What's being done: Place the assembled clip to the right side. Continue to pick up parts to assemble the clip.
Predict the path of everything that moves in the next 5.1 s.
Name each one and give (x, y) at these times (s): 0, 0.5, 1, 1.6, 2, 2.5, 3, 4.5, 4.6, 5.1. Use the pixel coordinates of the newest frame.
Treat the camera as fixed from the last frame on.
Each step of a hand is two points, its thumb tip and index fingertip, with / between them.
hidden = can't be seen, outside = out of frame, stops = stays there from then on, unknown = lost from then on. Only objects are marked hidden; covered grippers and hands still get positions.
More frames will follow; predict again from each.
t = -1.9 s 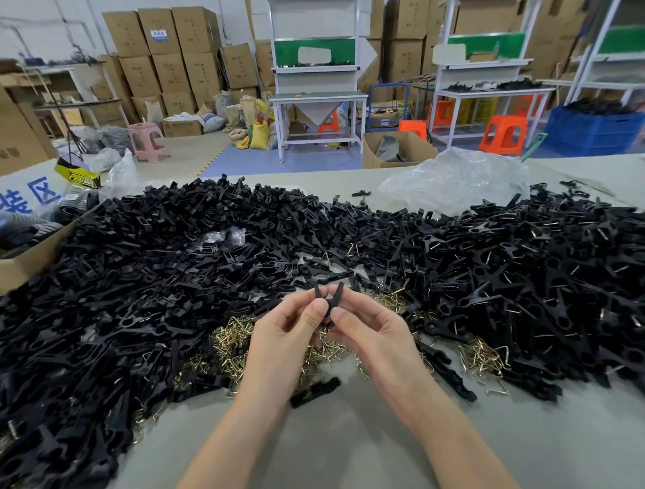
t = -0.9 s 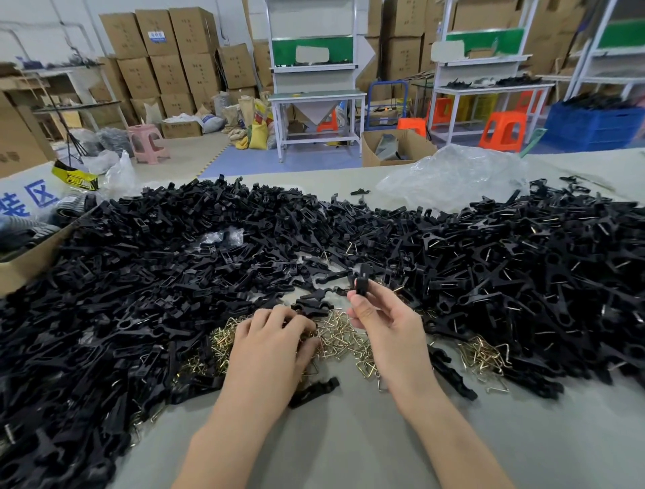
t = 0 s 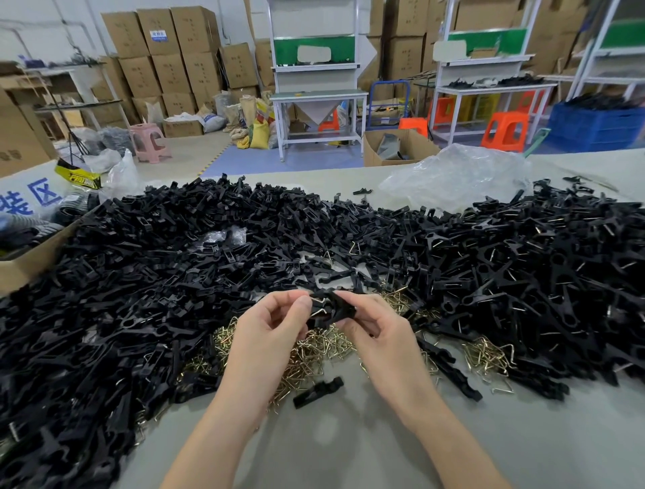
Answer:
black plastic clip: (331, 309) (327, 315) (322, 342) (319, 336) hidden hidden hidden hidden hidden hidden
left hand: (307, 296)/(313, 297) (320, 310)/(323, 317) (354, 347)/(363, 336) (343, 320)/(350, 336) (319, 291)/(328, 285) (289, 312)/(289, 294) (305, 324)/(301, 294) (328, 306)/(330, 293) (326, 306)/(326, 292) (326, 309)/(334, 297)
right hand: (338, 320)/(331, 289) (335, 329)/(321, 299) (325, 351)/(299, 331) (317, 364)/(304, 309) (418, 258)/(433, 238) (339, 324)/(330, 300) (321, 332)/(323, 320) (338, 305)/(332, 282) (337, 305)/(332, 281) (336, 310)/(334, 276)

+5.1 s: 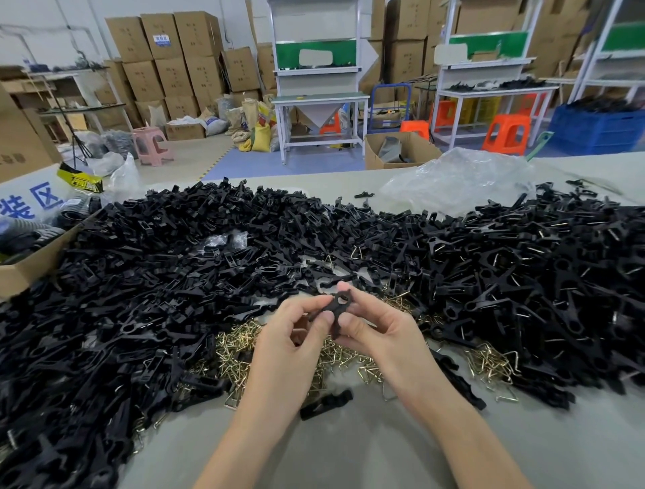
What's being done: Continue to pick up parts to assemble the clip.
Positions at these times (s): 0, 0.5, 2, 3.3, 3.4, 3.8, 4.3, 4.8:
black plastic clip: (336, 308) (363, 290) (336, 307) (363, 295) (362, 295) (359, 297) (356, 298) (353, 301)
left hand: (328, 315)/(336, 303) (338, 358)/(328, 337) (297, 302)/(309, 302) (325, 350)/(324, 333) (321, 348)/(320, 342) (306, 319)/(314, 322) (282, 317)/(299, 309) (267, 310)/(285, 277)
right hand: (337, 317)/(335, 282) (367, 299)/(370, 280) (343, 319)/(343, 298) (363, 303)/(368, 286) (363, 304)/(367, 286) (360, 304)/(364, 286) (355, 306)/(362, 289) (352, 310)/(357, 293)

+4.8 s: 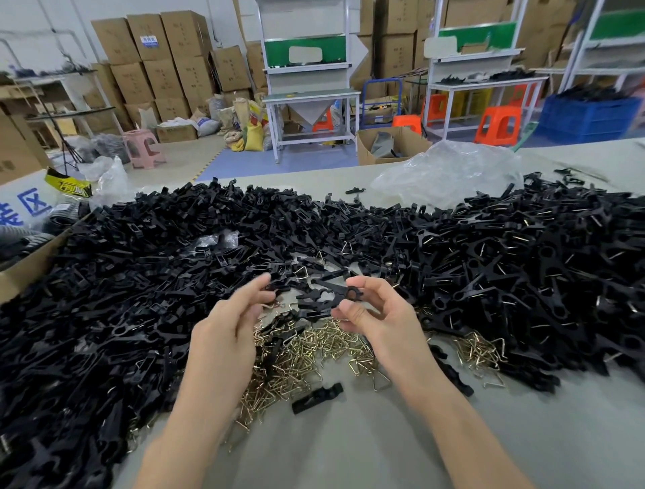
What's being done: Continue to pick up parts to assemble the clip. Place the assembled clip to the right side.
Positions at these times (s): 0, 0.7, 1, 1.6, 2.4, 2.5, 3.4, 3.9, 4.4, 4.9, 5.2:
black plastic clip: (341, 294) (320, 309) (320, 310) (305, 338) (298, 336) (298, 337) hidden hidden hidden hidden hidden
black plastic clip: hidden hidden hidden hidden hidden hidden hidden (310, 320) (314, 330) (319, 296) (315, 301)
left hand: (256, 307)/(272, 273) (297, 314)/(288, 281) (301, 313)/(297, 283) (323, 321)/(335, 306) (309, 315)/(315, 373) (311, 314)/(313, 370) (319, 353)/(305, 325) (298, 323)/(296, 323) (282, 325)/(285, 321) (292, 308)/(299, 293) (303, 309)/(307, 292)
right hand: (340, 303)/(344, 286) (327, 321)/(326, 299) (321, 321)/(322, 298) (313, 330)/(296, 313) (304, 349)/(282, 320) (303, 352)/(283, 327) (342, 320)/(335, 294) (313, 324)/(308, 311) (327, 330)/(318, 318) (344, 296)/(329, 285) (330, 304)/(317, 294)

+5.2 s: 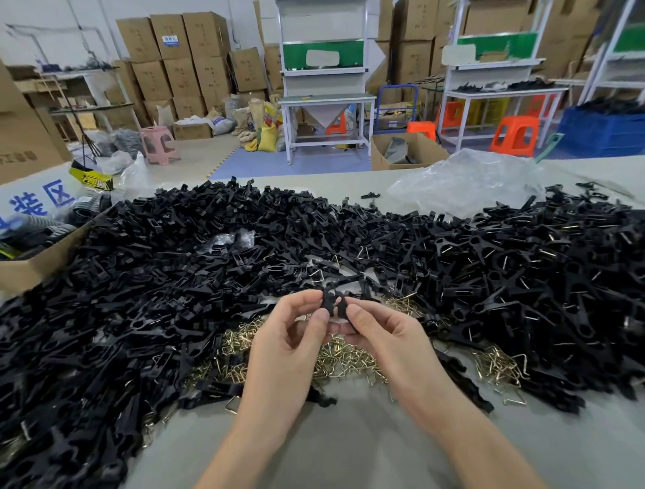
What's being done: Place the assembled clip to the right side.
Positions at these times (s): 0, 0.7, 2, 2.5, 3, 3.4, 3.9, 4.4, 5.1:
black plastic clip: (336, 305) (340, 312) (372, 292) (340, 316) (340, 317) (338, 320) (320, 355) (321, 349) (309, 341)
left hand: (324, 313)/(330, 297) (328, 318)/(339, 303) (315, 318)/(322, 325) (313, 316)/(318, 310) (317, 315)/(321, 314) (322, 315)/(324, 315) (349, 341)/(360, 324) (353, 337)/(357, 352) (341, 333)/(339, 350)
right hand: (350, 309)/(337, 299) (349, 315)/(336, 303) (376, 299)/(375, 283) (338, 330)/(338, 305) (341, 332)/(340, 306) (337, 334)/(337, 309) (331, 357)/(316, 330) (323, 364)/(301, 338) (309, 383)/(307, 303)

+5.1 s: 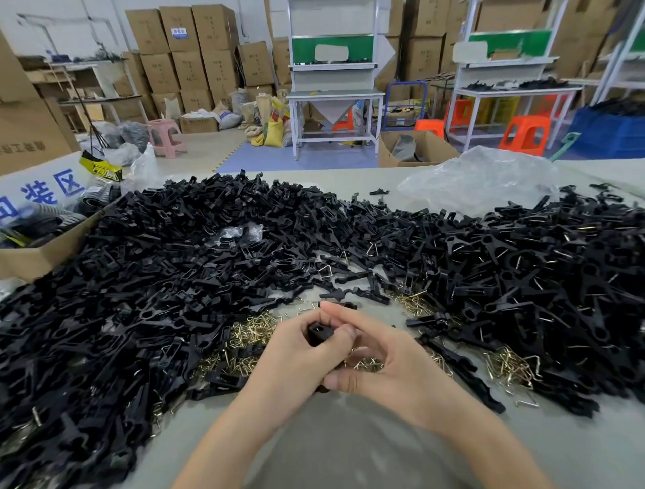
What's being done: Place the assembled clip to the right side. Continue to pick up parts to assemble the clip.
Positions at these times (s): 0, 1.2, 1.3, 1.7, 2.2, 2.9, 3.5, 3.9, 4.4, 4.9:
black plastic clip: hidden hidden hidden (260, 312) (350, 310) (373, 300) (372, 309) stops
left hand: (352, 329)/(351, 346) (264, 306)/(259, 285) (266, 304)/(261, 285) (265, 313)/(254, 301) (360, 330)/(355, 298) (352, 315)/(359, 302) (378, 332)/(368, 314) (374, 328)/(363, 311) (361, 318)/(365, 314) (378, 333)/(371, 316)
right hand: (320, 378)/(319, 298) (428, 272)/(410, 266) (416, 284)/(402, 275) (390, 299)/(377, 288) (356, 313)/(346, 294) (380, 300)/(374, 297) (378, 305)/(374, 307) (375, 304)/(361, 294) (373, 302)/(362, 291) (379, 302)/(363, 285)

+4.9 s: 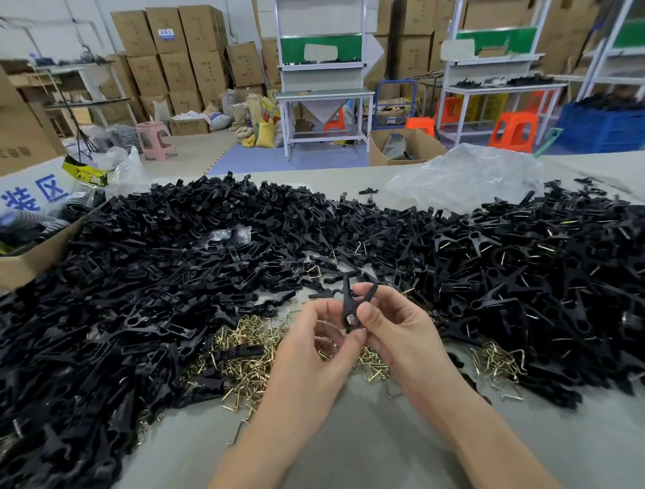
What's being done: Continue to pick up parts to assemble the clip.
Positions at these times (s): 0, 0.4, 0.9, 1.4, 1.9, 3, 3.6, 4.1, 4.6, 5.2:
black plastic clip: (353, 305) (377, 287) (372, 289) (345, 312) (339, 316) (311, 341) (309, 338) (302, 328) (312, 340) hidden
gold wire spring: hidden hidden hidden (314, 314) (333, 321) hidden hidden hidden hidden hidden
left hand: (363, 332)/(355, 315) (349, 325)/(336, 328) (333, 332)/(333, 337) (307, 308)/(311, 296) (327, 318)/(316, 282) (358, 337)/(358, 312) (349, 339)/(346, 295) (337, 320)/(346, 303) (340, 318)/(345, 336) (354, 325)/(359, 305)
right hand: (361, 302)/(348, 285) (369, 292)/(355, 288) (355, 308)/(355, 296) (336, 327)/(333, 299) (348, 330)/(332, 301) (326, 346)/(307, 325) (323, 345)/(298, 336) (318, 360)/(327, 278) (317, 373)/(313, 290) (482, 246)/(455, 243)

